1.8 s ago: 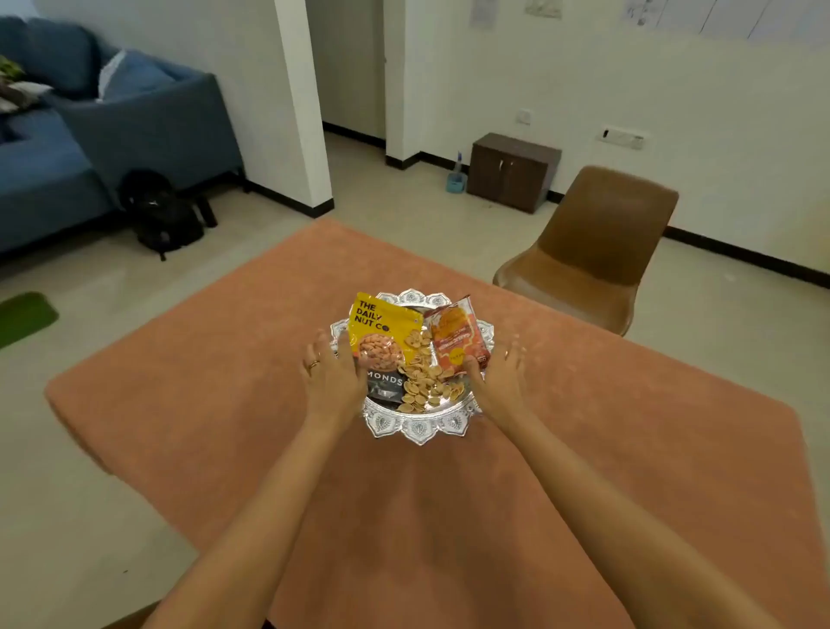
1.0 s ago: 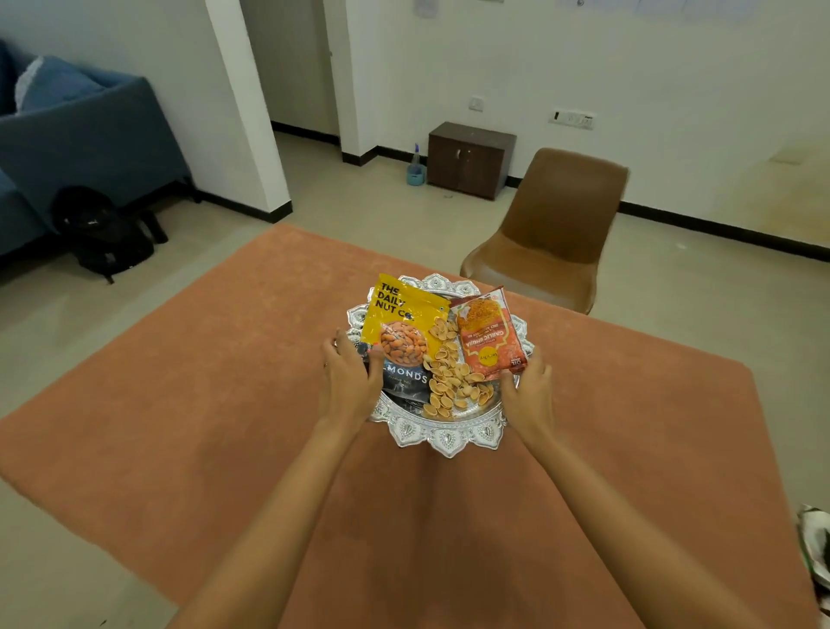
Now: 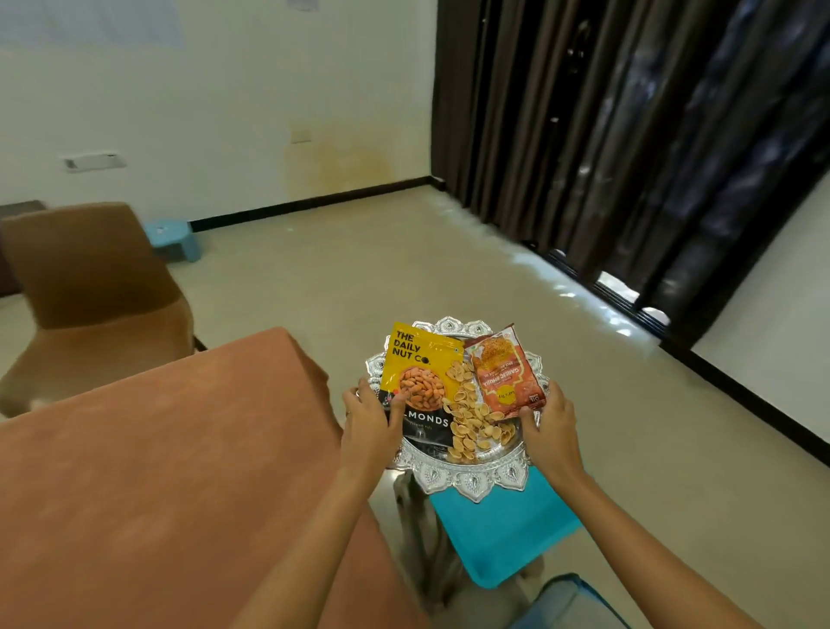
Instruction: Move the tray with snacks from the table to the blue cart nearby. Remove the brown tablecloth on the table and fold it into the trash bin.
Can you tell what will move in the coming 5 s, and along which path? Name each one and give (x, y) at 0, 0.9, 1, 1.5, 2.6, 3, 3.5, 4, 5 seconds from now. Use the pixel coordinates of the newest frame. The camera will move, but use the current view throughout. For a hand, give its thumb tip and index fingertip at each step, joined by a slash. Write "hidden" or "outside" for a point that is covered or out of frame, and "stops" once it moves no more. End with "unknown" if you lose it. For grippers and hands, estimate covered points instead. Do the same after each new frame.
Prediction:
silver tray with snacks: (458, 405) (503, 485) (504, 489) (504, 489) (493, 478) stops
plain orange-brown tablecloth: (149, 506) (149, 506) (149, 506) (149, 506) (10, 612) outside outside outside outside
left hand: (400, 392)/(367, 378) (473, 458)/(449, 444) (472, 463)/(448, 448) (472, 458)/(444, 439) (187, 577)/(171, 573) (103, 628)/(99, 588) outside outside outside
right hand: (525, 405)/(546, 380) (561, 478)/(575, 464) (560, 481)/(573, 465) (554, 480)/(576, 462) (276, 532)/(309, 477) (205, 546)/(253, 490) (109, 575)/(180, 511) outside/(100, 558) outside/(78, 593)

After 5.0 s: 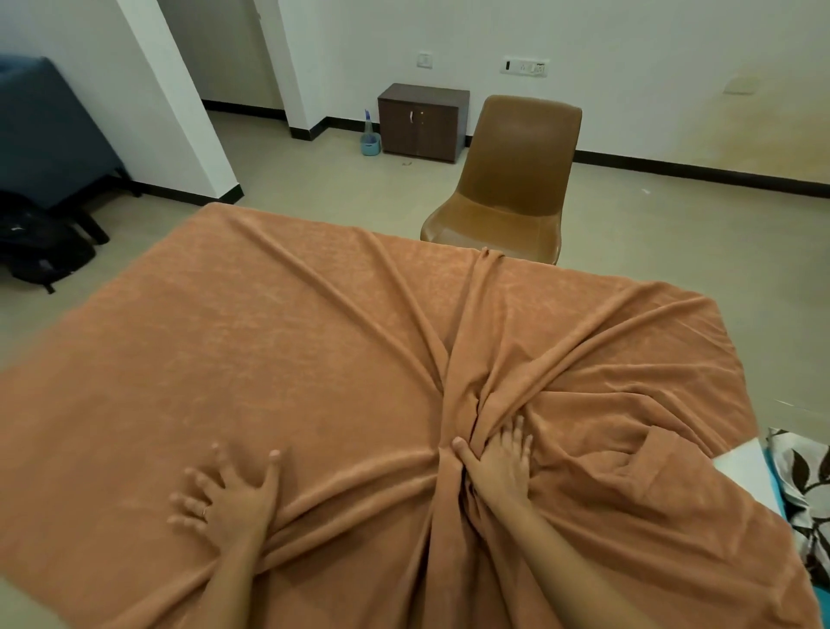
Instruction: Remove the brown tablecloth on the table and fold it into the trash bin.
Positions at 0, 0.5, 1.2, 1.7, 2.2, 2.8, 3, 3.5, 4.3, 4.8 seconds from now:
plain orange-brown tablecloth: (421, 434) (397, 439) (423, 435) (437, 420) (434, 422) (442, 419) (449, 412) (482, 410) (458, 405) (457, 419)
left hand: (274, 453)/(220, 456) (368, 422)/(348, 416) (375, 381)/(332, 372) (483, 429)/(440, 368) (450, 458)/(440, 450) (369, 375)/(309, 373) (404, 367)/(356, 362) (488, 379)/(495, 400) (456, 334)/(394, 296) (429, 352)/(370, 328)
right hand: (458, 435)/(507, 410) (446, 432)/(485, 408) (467, 443)/(533, 426) (412, 521)/(468, 458) (518, 477)/(513, 455) (609, 424)/(686, 455) (583, 382)/(640, 448) (502, 410)/(504, 376) (494, 445)/(461, 419) (523, 464)/(493, 415)

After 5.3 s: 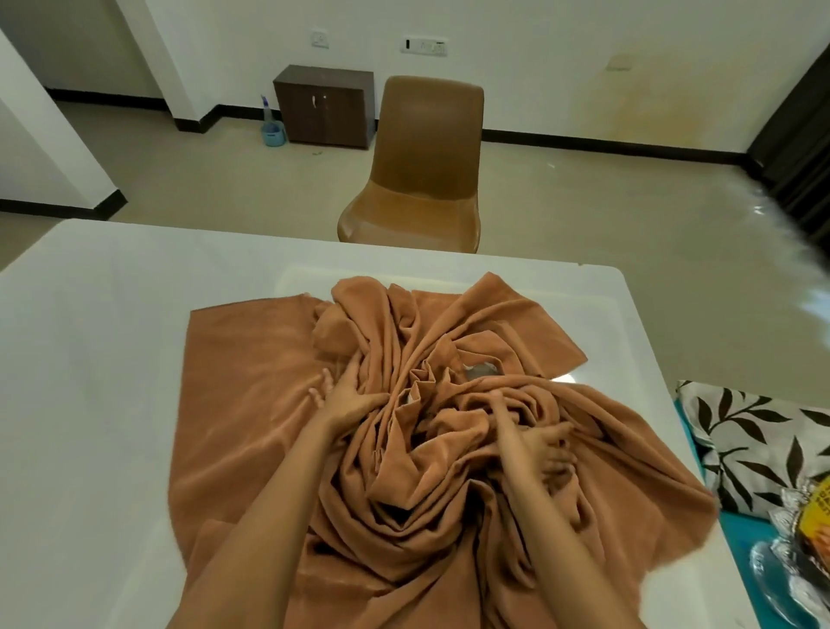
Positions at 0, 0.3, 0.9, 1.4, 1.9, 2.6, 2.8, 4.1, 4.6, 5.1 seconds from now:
plain orange-brown tablecloth: (421, 454) (427, 462) (416, 446) (429, 442) (432, 434) (437, 404) (433, 407) (427, 428) (412, 402) (409, 403)
left hand: (394, 395)/(367, 352) (440, 427)/(415, 391) (357, 359)/(310, 372) (445, 357)/(375, 353) (409, 370)/(342, 350) (386, 404)/(337, 356) (384, 407)/(341, 357) (397, 469)/(424, 418) (372, 346)/(382, 332) (362, 389)/(292, 420)
right hand: (488, 388)/(555, 417) (426, 370)/(440, 340) (487, 360)/(546, 384) (417, 316)/(397, 328) (414, 550)/(465, 481) unknown

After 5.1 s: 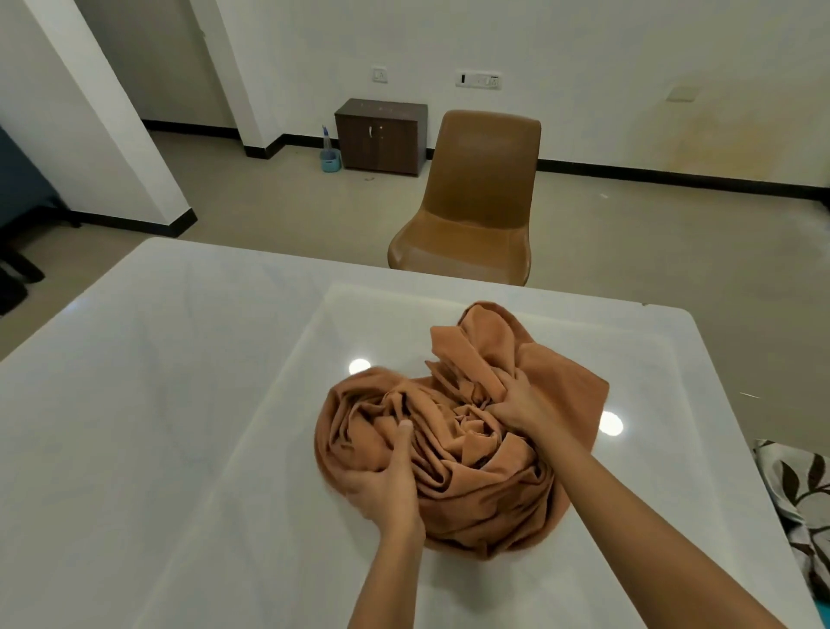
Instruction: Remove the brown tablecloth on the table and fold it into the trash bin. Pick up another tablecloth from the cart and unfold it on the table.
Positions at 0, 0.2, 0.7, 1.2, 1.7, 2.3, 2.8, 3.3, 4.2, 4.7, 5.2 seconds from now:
plain orange-brown tablecloth: (460, 441) (466, 432) (491, 462) (652, 569) outside outside outside outside outside hidden hidden
leaf-patterned brown and white tablecloth: (799, 506) (799, 506) (799, 506) (799, 506) (799, 506) (799, 506) (799, 506) (799, 506) (799, 506) outside outside
left hand: (417, 424)/(343, 448) (453, 387)/(374, 383) (472, 425)/(417, 377) (634, 532)/(561, 449) outside outside outside outside outside outside/(828, 502) outside
right hand: (484, 408)/(484, 362) (477, 423)/(460, 388) (490, 438)/(505, 416) (672, 537)/(669, 497) outside outside outside outside outside (806, 519)/(812, 508) outside

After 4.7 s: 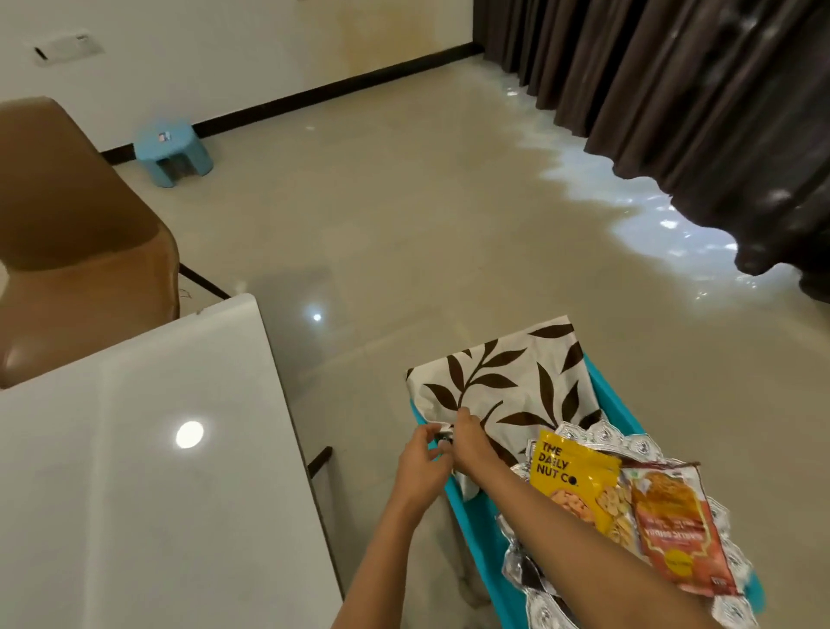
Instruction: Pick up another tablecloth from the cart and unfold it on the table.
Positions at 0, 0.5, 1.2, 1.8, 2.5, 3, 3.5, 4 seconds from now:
leaf-patterned brown and white tablecloth: (506, 389) (508, 376) (142, 508) outside outside outside outside outside
left hand: (446, 451)/(439, 425) (426, 446)/(415, 394) outside unknown
right hand: (447, 439)/(455, 417) (481, 400)/(476, 376) (14, 460)/outside outside outside outside outside outside

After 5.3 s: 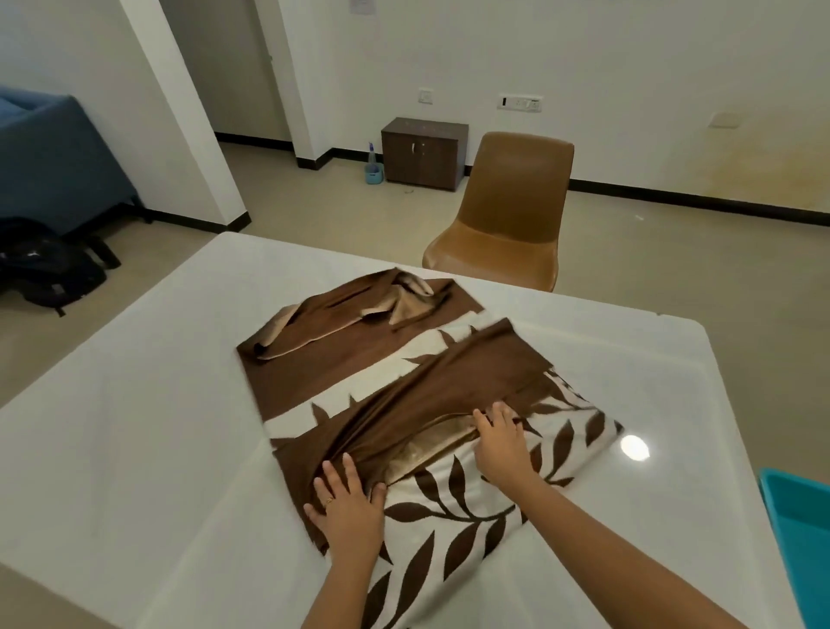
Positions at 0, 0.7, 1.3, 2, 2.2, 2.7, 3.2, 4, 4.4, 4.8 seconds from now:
leaf-patterned brown and white tablecloth: (415, 415) (397, 445) (437, 458) (468, 487) (458, 503) (453, 513) (455, 506) (458, 475) (460, 476) (456, 503)
left hand: (382, 481)/(342, 456) (385, 466)/(368, 455) (408, 467)/(384, 448) (400, 489)/(360, 450) (377, 512)/(337, 477) (389, 501)/(352, 462) (435, 471)/(402, 428) (442, 445)/(408, 405) (479, 406)/(440, 408) (430, 451)/(415, 449)
right hand: (480, 437)/(475, 403) (436, 471)/(462, 447) (731, 548)/(734, 541) (597, 543)/(631, 500) (603, 571)/(635, 522) outside/(637, 589) (562, 499)/(600, 459) (601, 409)/(592, 409) (553, 509)/(553, 507) (515, 621)/(511, 617)

